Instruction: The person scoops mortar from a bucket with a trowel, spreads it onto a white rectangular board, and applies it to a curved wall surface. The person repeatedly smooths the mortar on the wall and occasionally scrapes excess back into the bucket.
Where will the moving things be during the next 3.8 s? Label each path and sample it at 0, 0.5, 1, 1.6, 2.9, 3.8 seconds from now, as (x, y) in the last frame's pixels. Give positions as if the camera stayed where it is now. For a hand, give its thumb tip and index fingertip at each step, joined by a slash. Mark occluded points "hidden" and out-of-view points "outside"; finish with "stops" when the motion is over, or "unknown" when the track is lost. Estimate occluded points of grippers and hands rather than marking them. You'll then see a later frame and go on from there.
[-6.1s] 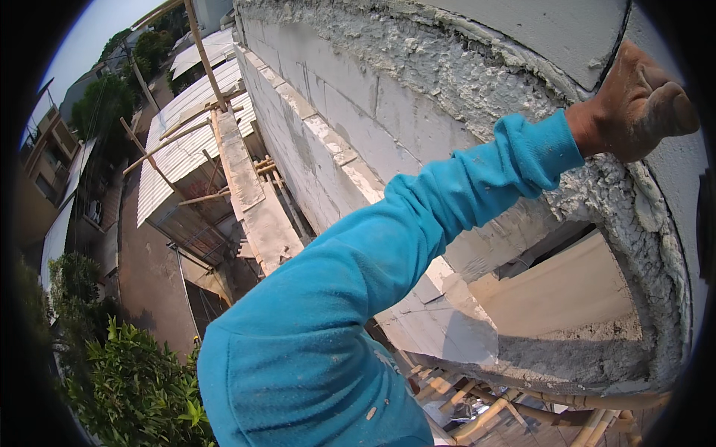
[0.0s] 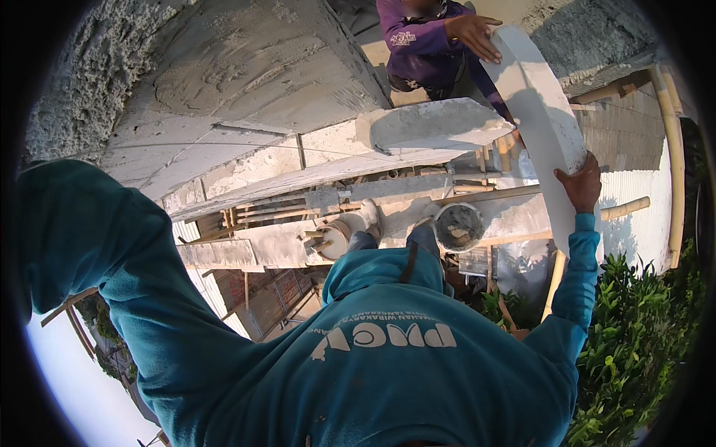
white rectangular concrete block: (548, 129) (536, 255) (488, 271) (428, 254) (250, 188) (290, 144)
right hand: (559, 171)/(588, 153) (536, 284)/(564, 274) (494, 303)/(519, 282) (451, 274)/(455, 240) (225, 275)/(199, 263) (257, 241)/(261, 229)

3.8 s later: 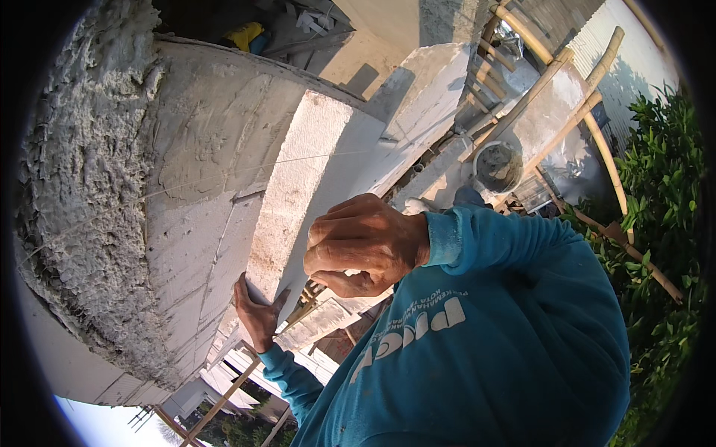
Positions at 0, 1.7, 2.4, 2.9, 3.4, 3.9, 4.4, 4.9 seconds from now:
white rectangular concrete block: (308, 184) (337, 139) (337, 127) (346, 112) (348, 119) (345, 115) (344, 120) (327, 132)
left hand: (286, 293)/(246, 273) (233, 286)/(218, 292) (229, 265)/(228, 259) (232, 255)/(232, 249) (236, 253)/(232, 245) (238, 247)/(233, 243) (237, 245)/(242, 228) (242, 236)/(247, 223)
right hand: (319, 265)/(316, 251) (456, 10)/(437, 3) unknown

